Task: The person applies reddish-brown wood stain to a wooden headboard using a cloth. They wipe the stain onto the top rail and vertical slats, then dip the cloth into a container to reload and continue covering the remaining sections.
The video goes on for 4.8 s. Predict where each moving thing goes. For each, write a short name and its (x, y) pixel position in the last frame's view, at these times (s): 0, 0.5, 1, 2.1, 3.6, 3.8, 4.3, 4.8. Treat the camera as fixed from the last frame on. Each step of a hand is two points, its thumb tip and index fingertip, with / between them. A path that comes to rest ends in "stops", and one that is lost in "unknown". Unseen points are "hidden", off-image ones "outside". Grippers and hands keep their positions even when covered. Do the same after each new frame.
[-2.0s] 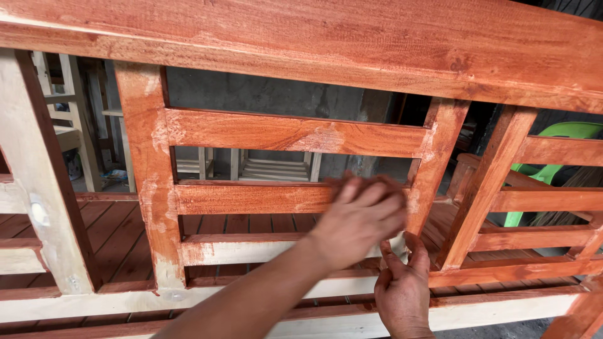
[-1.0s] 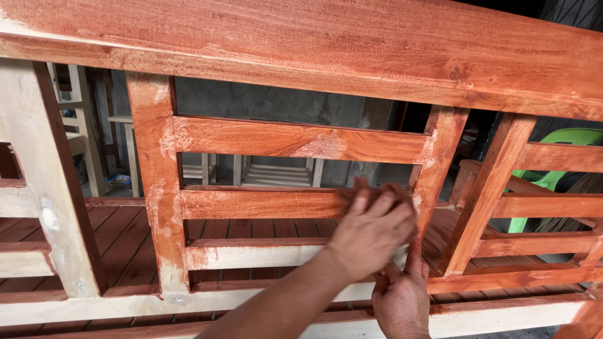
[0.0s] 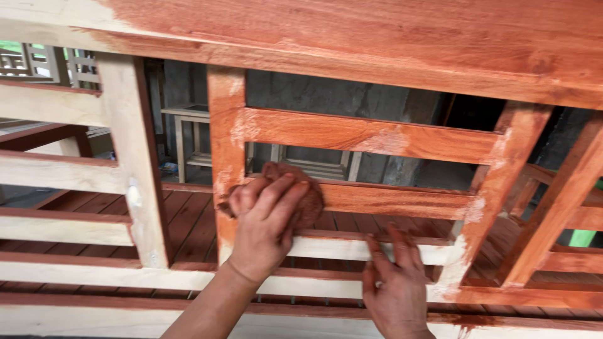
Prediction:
stain-soaked reddish-brown cloth: (285, 195) (244, 157) (237, 244) (235, 179) (270, 241) (337, 253) (256, 246) (394, 241)
left hand: (287, 215)/(299, 186) (244, 170)/(217, 126) (236, 250)/(217, 223) (229, 199)/(200, 162) (279, 265)/(274, 235) (359, 283)/(372, 260) (259, 265)/(273, 243) (405, 286)/(419, 273)
right hand: (374, 264)/(377, 239) (361, 252)/(364, 237) (362, 251)/(363, 236) (360, 249)/(363, 236) (360, 236)/(363, 235) (370, 234)/(369, 222) (377, 234)/(369, 231) (444, 236)/(428, 229)

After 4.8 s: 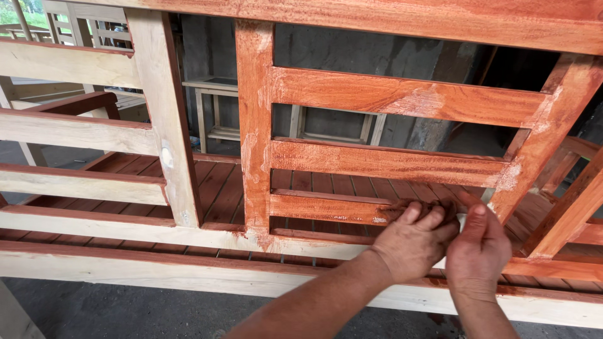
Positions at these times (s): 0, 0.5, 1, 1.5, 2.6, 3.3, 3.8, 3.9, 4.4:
stain-soaked reddish-brown cloth: (419, 211) (312, 210) (469, 213) (355, 211) (334, 208) (435, 218) (308, 205) (318, 203) (388, 210)
left hand: (428, 255)/(444, 243) (316, 225)/(339, 211) (485, 247)/(511, 237) (339, 227)/(376, 215) (321, 227)/(356, 218) (432, 237)/(460, 225) (301, 220)/(324, 192) (311, 221)/(333, 191) (382, 231)/(389, 187)
right hand: (474, 206)/(457, 199) (412, 269)/(415, 247) (409, 276)/(416, 277) (415, 276)/(411, 254) (416, 274)/(410, 254) (416, 273)/(414, 258) (416, 274)/(412, 255) (416, 272)/(413, 255) (360, 264)/(366, 246)

